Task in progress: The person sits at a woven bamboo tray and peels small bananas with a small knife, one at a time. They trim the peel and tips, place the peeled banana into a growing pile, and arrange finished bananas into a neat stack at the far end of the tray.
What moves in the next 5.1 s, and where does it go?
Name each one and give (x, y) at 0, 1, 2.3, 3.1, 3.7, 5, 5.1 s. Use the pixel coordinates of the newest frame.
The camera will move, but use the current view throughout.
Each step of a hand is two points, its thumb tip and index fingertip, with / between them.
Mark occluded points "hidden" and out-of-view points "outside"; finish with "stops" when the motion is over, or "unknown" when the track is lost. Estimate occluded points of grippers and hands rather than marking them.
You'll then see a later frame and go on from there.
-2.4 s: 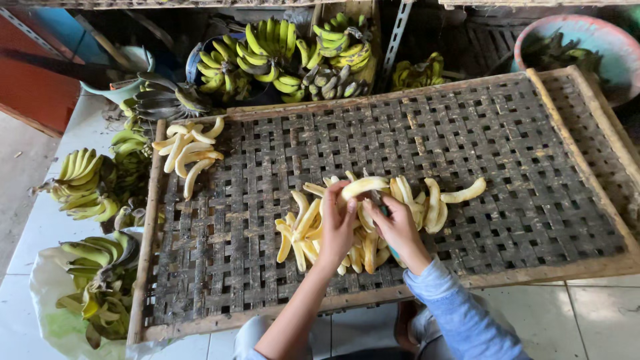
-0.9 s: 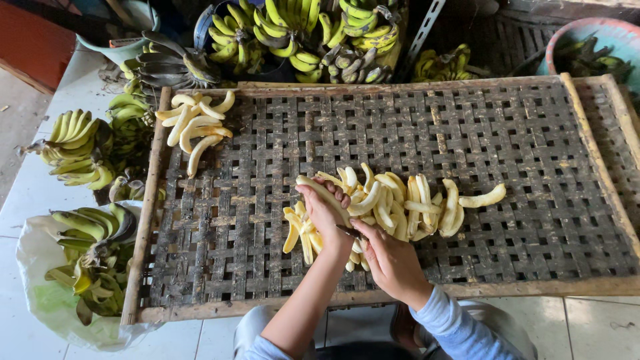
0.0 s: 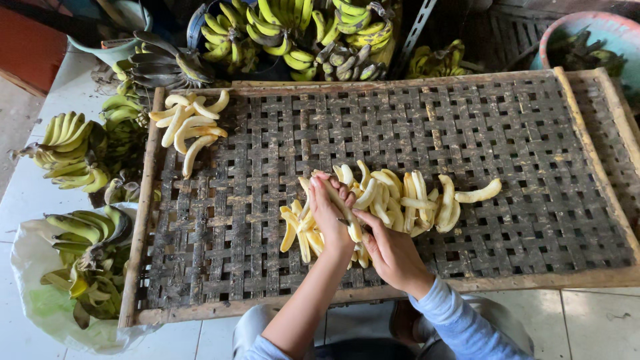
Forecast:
small knife with teal handle: (350, 224) hidden (467, 194) (346, 219) hidden hidden hidden
peeled banana: (340, 205) (459, 190) hidden hidden hidden hidden hidden
long peeled banana: (195, 152) (195, 152) (221, 161) (305, 177) (323, 184) (352, 211) (357, 214)
left hand: (314, 180)/(326, 181) (454, 146)/(480, 156) (229, 161)/(220, 164) (275, 167)/(293, 152) (300, 171)/(309, 154) (327, 175)/(338, 177) (332, 176)/(344, 179)
right hand: (365, 235)/(359, 209) (483, 185)/(493, 167) (472, 205)/(479, 178) (359, 227)/(350, 200) (362, 222)/(350, 197) (369, 216)/(361, 191) (371, 214)/(364, 187)

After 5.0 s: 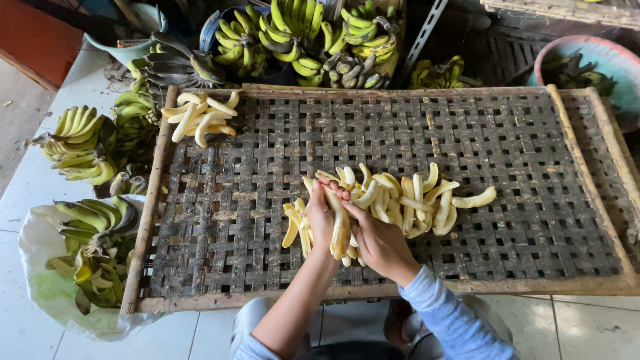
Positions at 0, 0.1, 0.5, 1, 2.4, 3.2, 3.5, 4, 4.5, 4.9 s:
small knife with teal handle: hidden hidden hidden (434, 185) (461, 222) (393, 217) (354, 214) (349, 212) (352, 215) hidden
long peeled banana: (339, 222) (344, 225) (349, 224) (390, 213) hidden hidden hidden hidden hidden hidden
peeled banana: hidden hidden hidden hidden hidden (323, 161) (325, 184) (318, 180) (326, 183) (344, 188)
left hand: (315, 183)/(327, 186) (321, 185)/(333, 189) (341, 189)/(351, 193) (380, 178)/(398, 180) (241, 113)/(231, 74) (327, 159)/(317, 135) (294, 163)/(302, 156) (288, 165)/(295, 158) (296, 165)/(303, 157) (318, 165)/(327, 161)
right hand: (355, 227)/(347, 201) (357, 225)/(351, 197) (366, 215)/(361, 193) (447, 198)/(455, 178) (469, 238)/(467, 213) (394, 211)/(389, 193) (363, 223)/(352, 201) (361, 226)/(354, 202) (365, 225)/(358, 202) (370, 219)/(365, 196)

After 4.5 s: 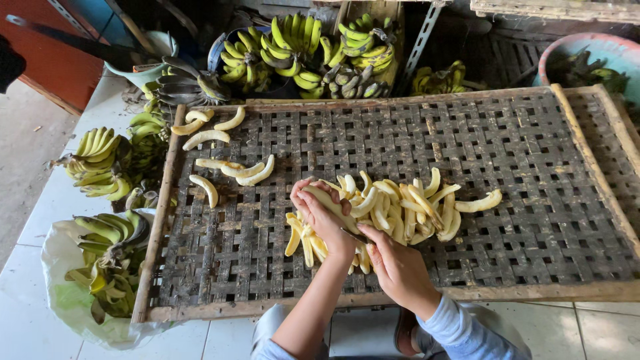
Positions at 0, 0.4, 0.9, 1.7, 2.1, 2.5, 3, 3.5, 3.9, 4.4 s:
small knife with teal handle: (358, 237) hidden hidden hidden hidden (428, 184) (381, 211) (363, 228) (341, 223) (343, 217)
peeled banana: (332, 207) (350, 210) (366, 214) (390, 211) hidden hidden hidden hidden hidden hidden
curved pale peeled banana: (242, 172) (242, 172) (242, 172) (242, 172) (242, 172) (248, 165) (333, 194) (316, 188) (295, 189) (302, 187)
left hand: (303, 190)/(309, 183) (324, 188)/(332, 184) (346, 191)/(357, 190) (386, 181)/(403, 175) (292, 157)/(263, 134) (273, 166)/(272, 146) (311, 185)/(301, 162) (300, 169)/(309, 161) (279, 188)/(289, 176) (287, 187)/(301, 175)
right hand: (371, 247)/(364, 224) (376, 240)/(370, 218) (382, 228)/(373, 202) (413, 204)/(409, 180) (452, 197)/(463, 168) (435, 194)/(448, 165) (381, 193)/(362, 195) (349, 227)/(345, 208) (353, 233)/(341, 209) (354, 226)/(345, 204)

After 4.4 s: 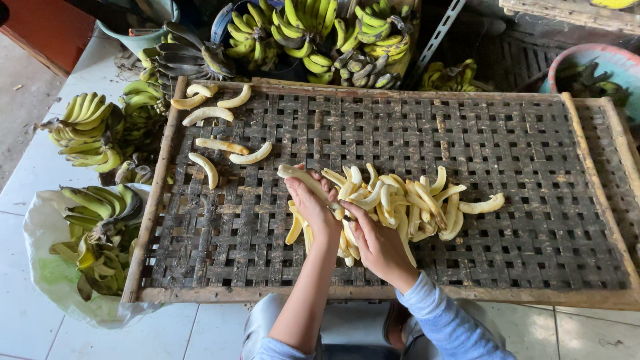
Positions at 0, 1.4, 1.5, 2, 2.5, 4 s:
small knife with teal handle: (343, 215) hidden hidden (457, 181) hidden (358, 214)
curved pale peeled banana: (310, 185) (351, 217) (358, 218) (414, 172) stops
curved peeled banana: (254, 156) (254, 156) (254, 156) (254, 156) (265, 149) (342, 184)
left hand: (287, 180)/(302, 168) (346, 180)/(361, 176) (352, 183)/(371, 178) (377, 146)/(359, 124) (265, 151)/(258, 133) (307, 160)/(321, 160)
right hand: (353, 225)/(346, 202) (371, 206)/(367, 187) (382, 203)/(375, 184) (455, 187)/(474, 169) (324, 314)/(303, 259) (371, 226)/(364, 206)

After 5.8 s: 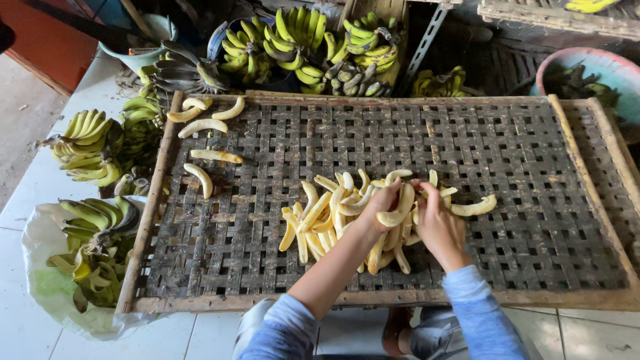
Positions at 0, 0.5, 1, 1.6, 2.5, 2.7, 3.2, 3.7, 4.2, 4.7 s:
small knife with teal handle: hidden (455, 217) (430, 203) (359, 220) (347, 238) (347, 241) (345, 235) (344, 231) hidden hidden
curved peeled banana: (400, 208) (385, 208) (385, 208) (385, 208) (385, 208) (385, 208) (385, 208) (385, 208) (385, 208) hidden
straight peeled banana with orange tip: (216, 156) (217, 160) (238, 149) (338, 211) (331, 201) (329, 203) (339, 212) (341, 223) (347, 229) (354, 231)
left hand: (401, 172)/(418, 181) (245, 175)/(231, 144) (236, 141)/(230, 134) (308, 169)/(331, 164) (289, 178)/(307, 158) (289, 180)/(304, 156) (322, 178)/(327, 167) (314, 176)/(327, 181) (336, 186)/(345, 192) (356, 195)/(366, 190)
right hand: (425, 205)/(427, 182) (461, 228)/(467, 205) (436, 214)/(439, 193) (366, 226)/(355, 217) (358, 247)/(353, 219) (359, 249)/(352, 219) (358, 245)/(351, 215) (359, 243)/(353, 217) (364, 230)/(357, 205) (370, 217)/(371, 197)

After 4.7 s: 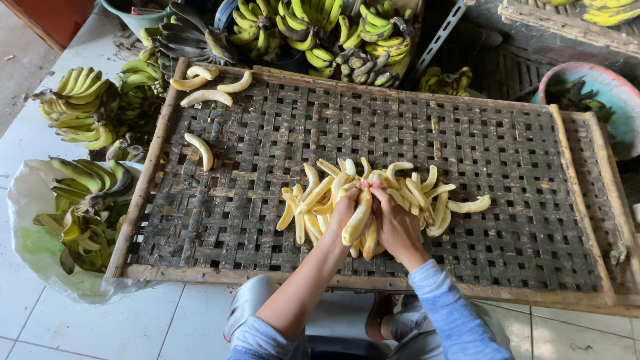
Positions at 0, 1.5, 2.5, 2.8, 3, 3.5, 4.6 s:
small knife with teal handle: hidden hidden (364, 208) (362, 211) (362, 207) (343, 214) hidden
short peeled banana: (202, 149) (283, 152) (337, 187) (342, 191) (325, 188) (313, 174) (341, 194)
left hand: (359, 183)/(369, 179) (270, 134)/(263, 126) (314, 160)/(320, 148) (326, 168)/(350, 165) (314, 162)/(337, 157) (284, 156)/(290, 146) (321, 169)/(333, 162)
right hand: (372, 206)/(375, 186) (386, 193)/(386, 173) (368, 215)/(359, 200) (367, 218)/(357, 203) (369, 218)/(359, 203) (355, 226)/(348, 201) (360, 217)/(354, 189)

